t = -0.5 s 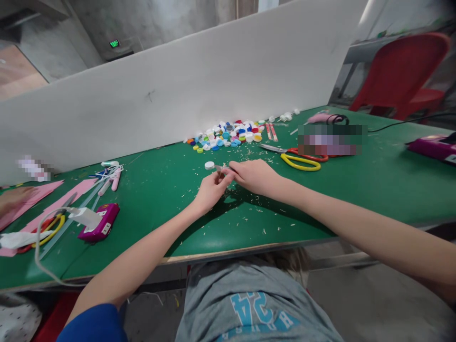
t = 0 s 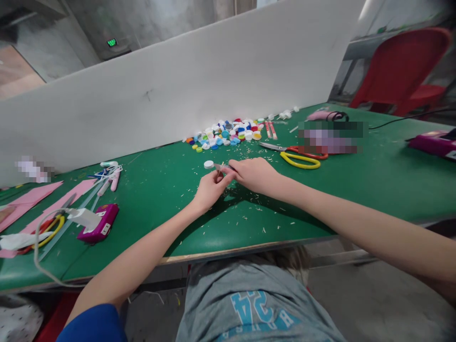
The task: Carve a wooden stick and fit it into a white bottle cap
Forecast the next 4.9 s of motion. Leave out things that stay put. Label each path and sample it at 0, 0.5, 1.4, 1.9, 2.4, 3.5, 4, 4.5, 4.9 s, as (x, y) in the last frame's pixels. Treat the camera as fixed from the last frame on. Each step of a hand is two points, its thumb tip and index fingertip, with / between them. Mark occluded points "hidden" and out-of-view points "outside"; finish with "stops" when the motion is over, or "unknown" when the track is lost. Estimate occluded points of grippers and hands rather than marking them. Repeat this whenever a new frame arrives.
red utility knife: (226, 168) (226, 167) (226, 168) (235, 153) (230, 158) (226, 167) (225, 169) (225, 168) (229, 165)
thin wooden stick: (218, 175) (219, 174) (219, 174) (219, 165) (219, 163) (217, 172) stops
left hand: (234, 172)/(227, 181) (235, 170)/(218, 183) (234, 170)/(219, 185) (220, 165)/(218, 182) (220, 164)/(223, 173) (230, 167)/(225, 173) (236, 171)/(228, 178) (237, 168)/(224, 181) (235, 171)/(217, 183)
right hand: (225, 171)/(234, 172) (228, 170)/(234, 169) (226, 170)/(236, 170) (235, 153)/(245, 156) (226, 161)/(233, 164) (225, 170)/(233, 175) (228, 173)/(233, 173) (229, 172)/(233, 172) (233, 169)/(239, 169)

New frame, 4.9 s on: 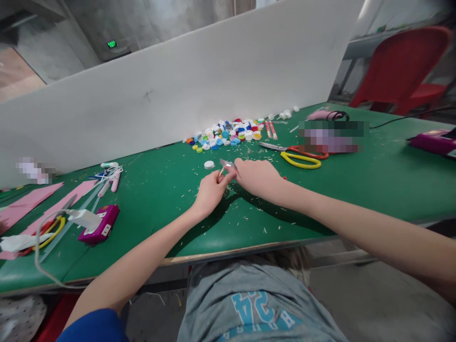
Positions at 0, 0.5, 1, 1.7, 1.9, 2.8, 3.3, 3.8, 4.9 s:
left hand: (235, 171)/(218, 184) (222, 165)/(219, 178) (223, 167)/(224, 175) (223, 170)/(223, 177) (231, 171)/(225, 177) (233, 172)/(223, 183) (228, 168)/(216, 181) (231, 170)/(225, 180) (232, 172)/(226, 180)
right hand: (233, 169)/(239, 169) (230, 160)/(239, 163) (227, 165)/(237, 170) (224, 171)/(235, 174) (229, 172)/(236, 174) (232, 175)/(237, 174) (231, 164)/(242, 166) (227, 174)/(235, 175) (229, 175)/(234, 176)

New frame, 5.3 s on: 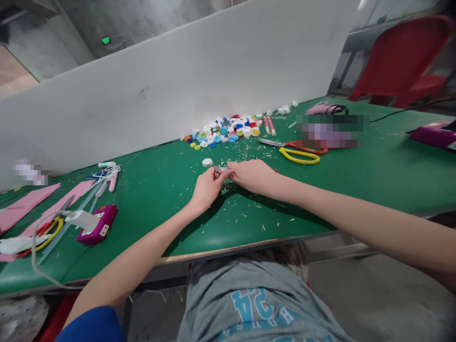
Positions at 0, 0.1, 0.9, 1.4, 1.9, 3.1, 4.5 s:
red utility knife: (224, 169) (225, 169) (236, 154) (227, 158) (223, 168) (224, 167) (230, 153)
right hand: (225, 173)/(233, 173) (225, 173)/(233, 172) (233, 159)/(243, 158) (224, 160)/(235, 163) (224, 171)/(232, 172) (227, 170)/(232, 169) (228, 156)/(242, 157)

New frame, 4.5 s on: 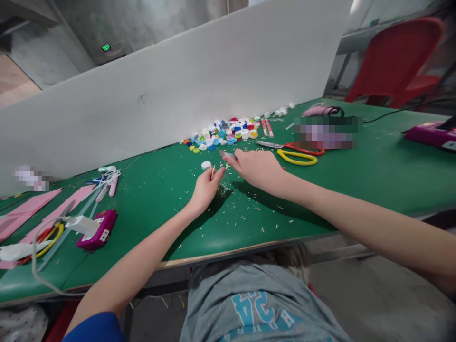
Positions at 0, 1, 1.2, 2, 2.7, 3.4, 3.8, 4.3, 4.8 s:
red utility knife: (228, 156) (224, 169) (223, 169) (227, 166) (222, 171) (225, 173) stops
left hand: (224, 168)/(212, 180) (219, 171)/(219, 176) (218, 171)/(218, 177) (229, 174)/(216, 184) (225, 171)/(219, 180) (231, 176)/(223, 181) (232, 175)/(224, 179) (232, 175)/(222, 180) (232, 175)/(222, 183)
right hand: (226, 159)/(240, 160) (219, 170)/(233, 173) (219, 170)/(232, 173) (228, 168)/(237, 168) (224, 173)/(231, 173) (231, 177)/(233, 175) (230, 176)/(233, 174) (230, 177)/(233, 176) (232, 178)/(235, 177)

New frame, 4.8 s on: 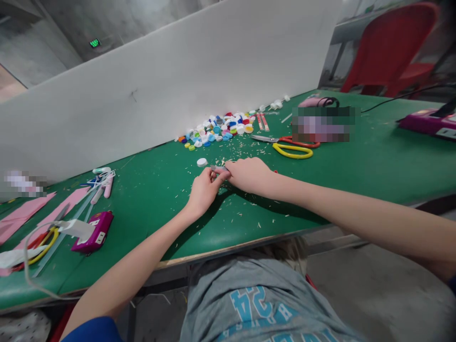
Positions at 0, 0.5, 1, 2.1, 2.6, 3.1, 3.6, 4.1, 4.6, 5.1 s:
red utility knife: (222, 169) (227, 161) (221, 164) (219, 165) (220, 166) (227, 157) (220, 164) stops
left hand: (227, 171)/(218, 180) (223, 170)/(211, 182) (213, 168)/(215, 174) (222, 168)/(218, 173) (223, 168)/(215, 179) (215, 167)/(212, 179) (214, 168)/(214, 176) (213, 168)/(214, 173) (217, 168)/(216, 174) (222, 168)/(217, 176)
right hand: (229, 173)/(231, 173) (222, 161)/(236, 167) (214, 165)/(228, 168) (223, 168)/(228, 169) (223, 170)/(229, 169) (222, 158)/(236, 163) (215, 166)/(229, 169) (215, 167)/(229, 171) (216, 167)/(228, 171) (221, 169)/(228, 169)

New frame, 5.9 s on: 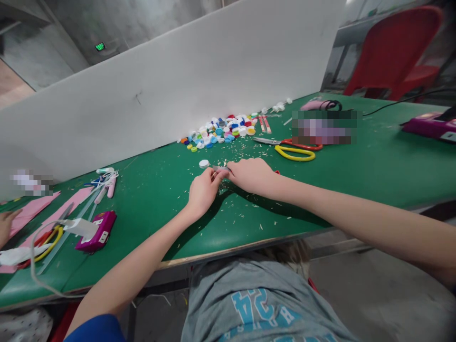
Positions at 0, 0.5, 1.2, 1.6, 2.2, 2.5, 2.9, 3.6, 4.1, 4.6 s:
red utility knife: (224, 169) (228, 160) (225, 162) (223, 166) (221, 169) stops
left hand: (225, 170)/(213, 183) (217, 171)/(216, 179) (216, 170)/(217, 176) (216, 171)/(217, 175) (226, 173)/(217, 177) (225, 172)/(217, 179) (226, 171)/(218, 180) (228, 173)/(221, 177) (227, 172)/(218, 180) (226, 172)/(215, 183)
right hand: (225, 171)/(233, 173) (224, 161)/(240, 166) (219, 163)/(235, 169) (218, 168)/(232, 173) (219, 170)/(229, 174) (222, 170)/(232, 173) (224, 169)/(233, 173) (224, 171)/(230, 176) (225, 171)/(231, 176) (230, 172)/(234, 175)

